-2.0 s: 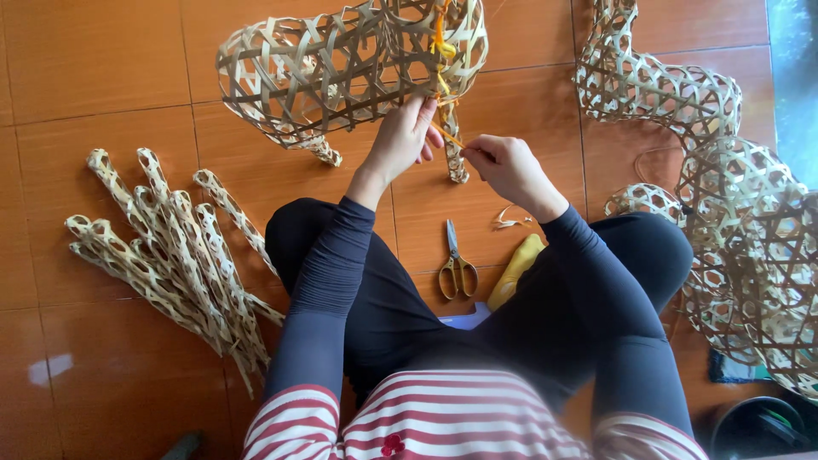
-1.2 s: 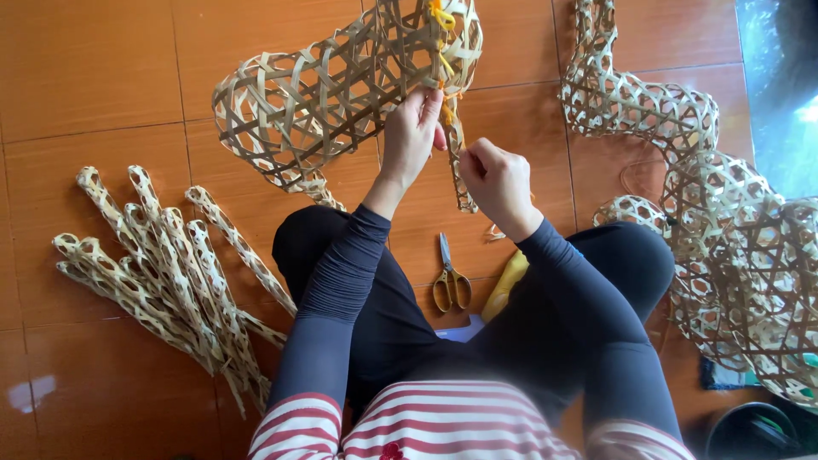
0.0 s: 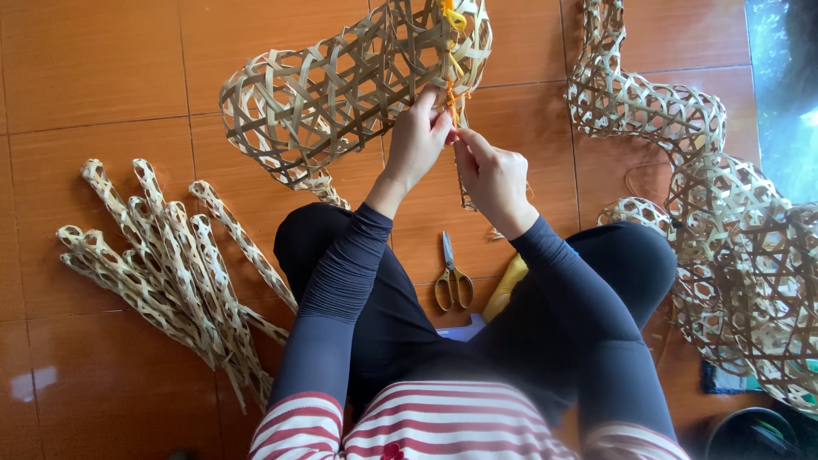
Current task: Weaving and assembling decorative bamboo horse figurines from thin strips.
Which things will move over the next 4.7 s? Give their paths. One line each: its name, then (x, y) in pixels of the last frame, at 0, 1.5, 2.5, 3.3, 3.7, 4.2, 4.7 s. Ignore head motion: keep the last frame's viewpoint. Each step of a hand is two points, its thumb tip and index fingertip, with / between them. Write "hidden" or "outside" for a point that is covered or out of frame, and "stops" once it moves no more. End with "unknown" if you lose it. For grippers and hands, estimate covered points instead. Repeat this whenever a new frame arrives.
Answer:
woven bamboo horse with orange ties: (367, 79) (367, 75) (368, 78) (368, 73) (379, 70) (398, 93) (394, 109)
orange plastic string: (455, 123) (460, 122) (483, 196) (449, 122) (457, 120) (459, 113) (454, 121)
left hand: (451, 109)/(450, 91) (448, 106)/(447, 84) (445, 113)/(445, 83) (420, 96)/(435, 139) (420, 127)/(423, 121) (430, 131)/(428, 130) (432, 139)/(423, 136)
right hand: (458, 143)/(459, 136) (462, 125)/(450, 144) (463, 106)/(452, 133) (453, 120)/(446, 114) (461, 110)/(451, 113) (464, 118)/(472, 141) (461, 126)/(459, 142)

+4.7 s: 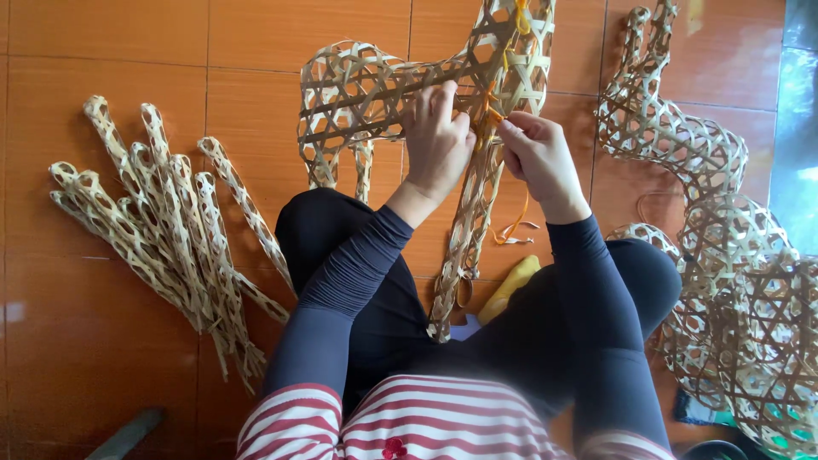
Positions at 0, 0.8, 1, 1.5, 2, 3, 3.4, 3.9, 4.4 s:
woven bamboo horse with orange ties: (435, 92) (455, 95) (462, 100) (470, 100) (465, 102) (446, 102) (453, 97) (463, 103) (468, 109)
orange plastic string: (495, 115) (499, 118) (503, 110) (490, 101) (482, 116) (474, 123) (479, 145) (442, 158) (447, 164)
left hand: (466, 130)/(458, 126) (455, 111)/(451, 117) (457, 106)/(445, 116) (480, 100)/(483, 109) (483, 117)/(487, 114) (479, 117)/(475, 99) (475, 125)/(474, 116) (494, 125)/(490, 136) (495, 133)/(490, 145)
right hand: (502, 122)/(496, 138) (502, 123)/(516, 123) (505, 117)/(515, 117) (487, 114)/(494, 114) (491, 112)/(482, 99) (482, 114)/(477, 98) (495, 118)/(494, 117) (515, 107)/(521, 107) (526, 112)/(533, 112)

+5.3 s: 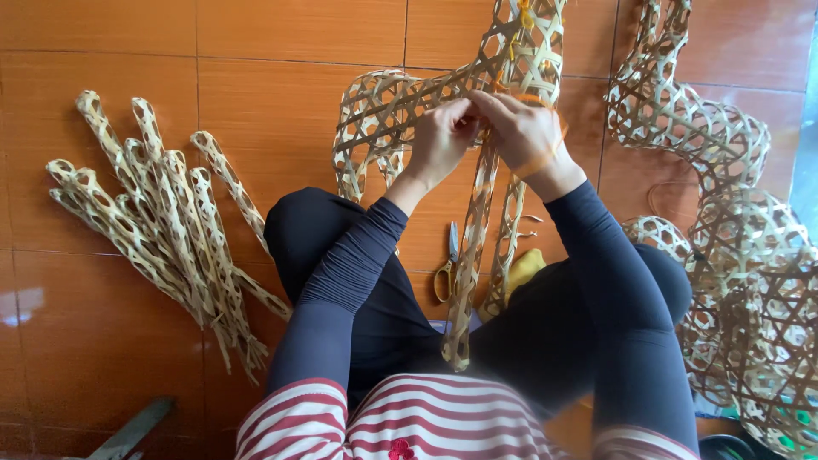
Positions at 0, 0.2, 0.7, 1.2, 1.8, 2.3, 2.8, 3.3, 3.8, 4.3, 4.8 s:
woven bamboo horse with orange ties: (458, 95) (462, 93) (465, 94) (451, 101) (463, 103) (497, 117) (519, 41) (519, 92) (487, 17) stops
orange plastic string: (543, 109) (552, 79) (561, 105) (576, 123) (506, 118) (439, 126) (365, 134) (365, 134) (379, 145) (362, 183) (349, 119)
yellow-handled scissors: (450, 267) (450, 267) (450, 267) (450, 267) (450, 267) (450, 267) (450, 267) (450, 267) (461, 269) (452, 237) (446, 147)
left hand: (477, 115)/(483, 110) (482, 112)/(487, 109) (472, 113)/(458, 83) (467, 117)/(465, 108) (476, 141)/(479, 145) (504, 217)/(489, 167) (460, 140)/(463, 104) (424, 94)/(431, 95) (369, 68)/(366, 64) (416, 84)/(409, 67) (414, 83)/(408, 90)
right hand: (489, 127)/(474, 94) (497, 119)/(493, 115) (479, 126)/(483, 122) (488, 127)/(477, 121) (503, 96)/(512, 78) (486, 123)/(478, 126) (544, 119)/(553, 81) (513, 120)/(514, 118) (455, 266)/(465, 265) (440, 242)/(447, 242) (478, 141)/(439, 146)

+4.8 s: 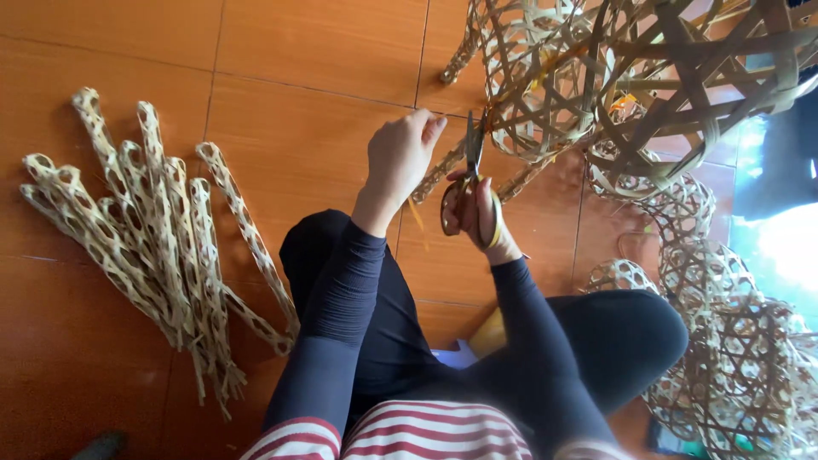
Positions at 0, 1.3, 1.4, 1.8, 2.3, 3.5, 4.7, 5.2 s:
woven bamboo horse with orange ties: (556, 79) (556, 79) (556, 79) (560, 70) (695, 131) (729, 163) outside (791, 205)
orange plastic string: (428, 153) (541, 242) (546, 247) (587, 210) (635, 209) outside hidden hidden
yellow-handled scissors: (472, 181) (431, 280) stops
left hand: (442, 119)/(432, 125) (468, 177)/(457, 170) (484, 165)/(466, 137) (476, 148)/(473, 139) (502, 50)/outside (503, 58)/(543, 0) (635, 178)/(568, 77) (541, 132)/(526, 61)
right hand: (492, 177)/(452, 178) (526, 202)/(521, 186) (529, 195)/(524, 185) (543, 178)/(529, 178) (576, 102)/(591, 61) (667, 59)/outside unknown

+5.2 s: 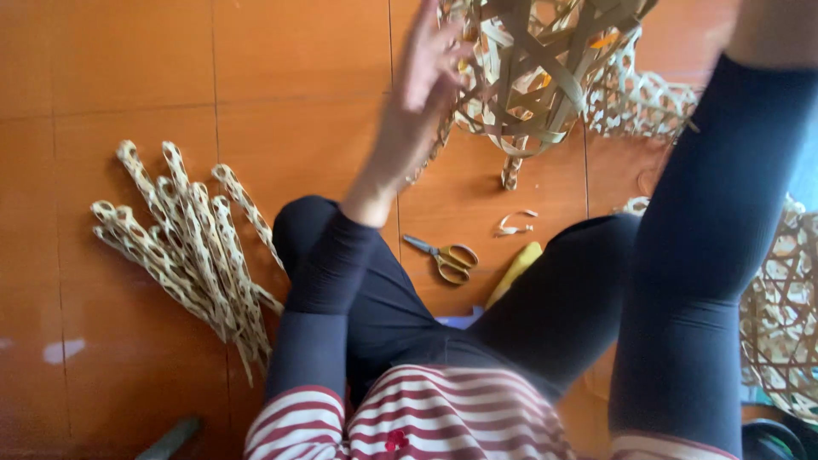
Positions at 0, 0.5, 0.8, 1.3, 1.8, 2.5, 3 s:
woven bamboo horse with orange ties: (521, 79) (529, 98) (524, 93) (532, 90) (503, 33) (335, 14) (345, 80)
orange plastic string: hidden (545, 192) (545, 174) (562, 182) hidden hidden hidden
left hand: (447, 80)/(425, 10) (460, 145)/(445, 122) (447, 123)/(437, 123) (445, 137)/(423, 109) (474, 115)/(468, 100) (325, 124)/(348, 122) (320, 164)/(345, 156)

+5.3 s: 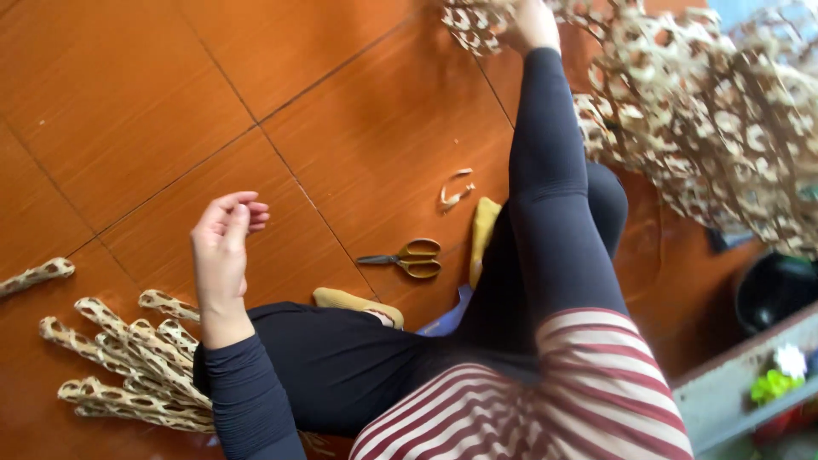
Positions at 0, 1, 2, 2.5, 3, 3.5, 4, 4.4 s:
two-legged woven bamboo horse body: hidden (237, 189) (94, 255) (131, 247) (146, 240) (238, 205) (225, 226) (253, 206)
left hand: (242, 202)/(253, 193) (276, 213)/(249, 191) (308, 193)/(253, 172) (325, 192)/(225, 167) (333, 202)/(240, 172) (359, 219)/(287, 180) (354, 215)/(288, 174) (359, 221)/(298, 180)

